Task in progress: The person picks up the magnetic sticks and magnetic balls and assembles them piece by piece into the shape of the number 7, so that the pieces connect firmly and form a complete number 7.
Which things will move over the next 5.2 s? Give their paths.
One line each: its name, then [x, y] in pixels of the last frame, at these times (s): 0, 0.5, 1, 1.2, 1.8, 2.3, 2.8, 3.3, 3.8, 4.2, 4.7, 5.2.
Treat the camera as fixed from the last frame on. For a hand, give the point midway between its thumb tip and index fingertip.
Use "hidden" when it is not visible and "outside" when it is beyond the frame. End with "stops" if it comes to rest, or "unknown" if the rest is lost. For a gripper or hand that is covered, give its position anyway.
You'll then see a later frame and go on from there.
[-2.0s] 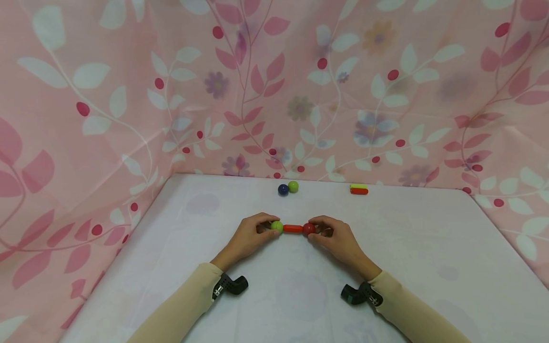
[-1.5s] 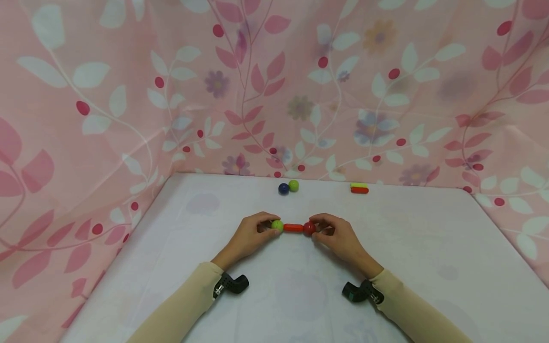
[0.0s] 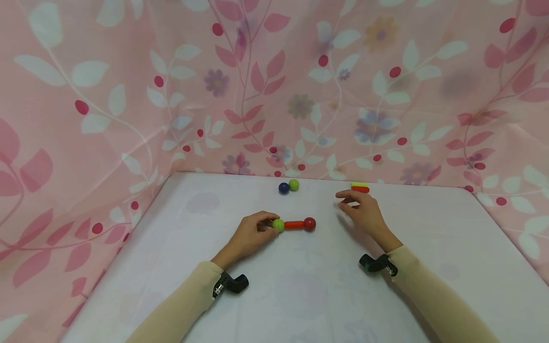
right hand: [337, 201] [354, 186] [363, 184] [363, 186] [360, 193] [359, 198] [357, 198] [357, 198] [355, 199] stops

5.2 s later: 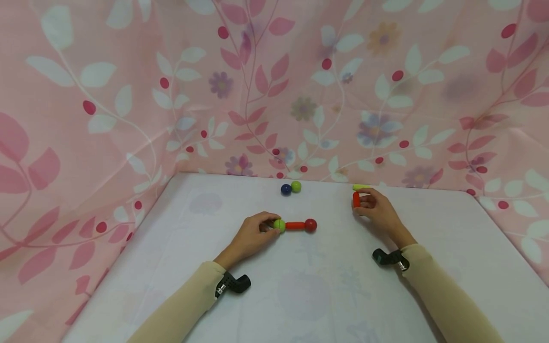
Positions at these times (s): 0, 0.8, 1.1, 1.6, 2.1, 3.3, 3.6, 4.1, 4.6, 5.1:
red magnetic stick: [356, 199] [353, 203] [350, 205] [346, 208] [341, 212] [330, 224] [326, 227] [321, 234] [317, 237] [313, 240]
right hand: [355, 201] [350, 204] [349, 207] [343, 210] [339, 214] [327, 227] [325, 230] [318, 237] [314, 241] [310, 242]

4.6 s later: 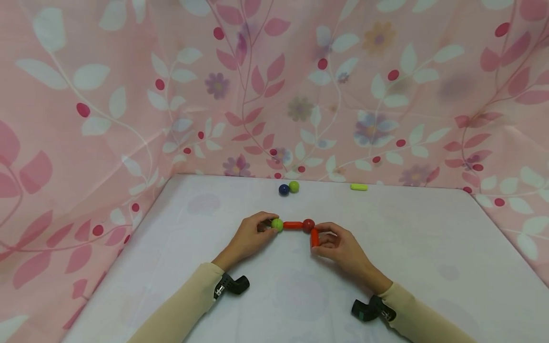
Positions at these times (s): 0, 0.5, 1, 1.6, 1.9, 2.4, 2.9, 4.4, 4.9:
left hand: [275, 225] [275, 225] [275, 225] [276, 225] [276, 226] [276, 225] [276, 225] [286, 227] [286, 227]

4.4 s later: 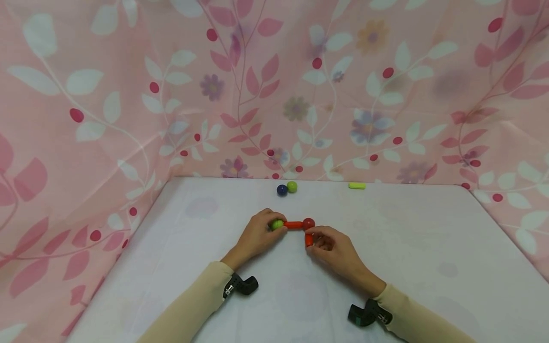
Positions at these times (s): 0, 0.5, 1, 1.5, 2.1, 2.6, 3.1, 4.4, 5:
right hand: [307, 243] [309, 243] [309, 243] [308, 243] [314, 238] [316, 221] [315, 200] [294, 184] [292, 183]

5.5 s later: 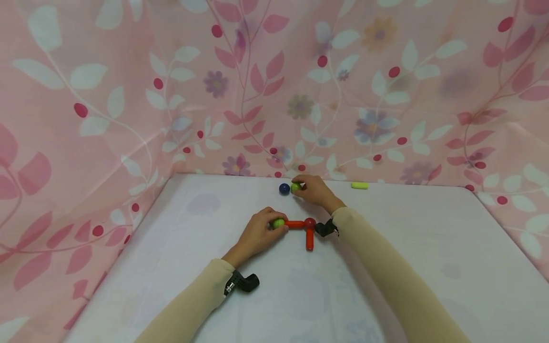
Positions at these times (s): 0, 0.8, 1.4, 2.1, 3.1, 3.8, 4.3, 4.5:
green magnetic ball: [296, 188] [297, 190] [300, 189] [301, 189] [303, 195] [311, 205] [315, 217] [315, 220]
right hand: [291, 188] [294, 190] [297, 190] [299, 190] [302, 197] [309, 206] [312, 218] [312, 222]

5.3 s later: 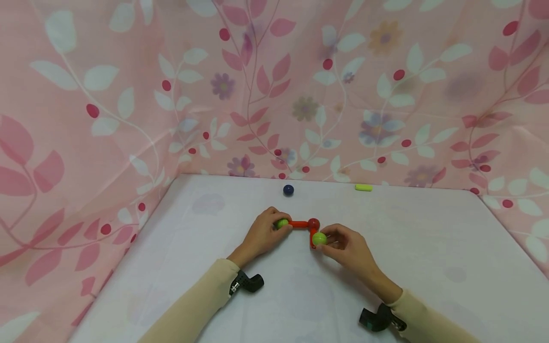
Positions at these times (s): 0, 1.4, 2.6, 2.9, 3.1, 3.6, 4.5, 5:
green magnetic ball: [319, 240] [316, 255] stops
right hand: [317, 242] [315, 258] stops

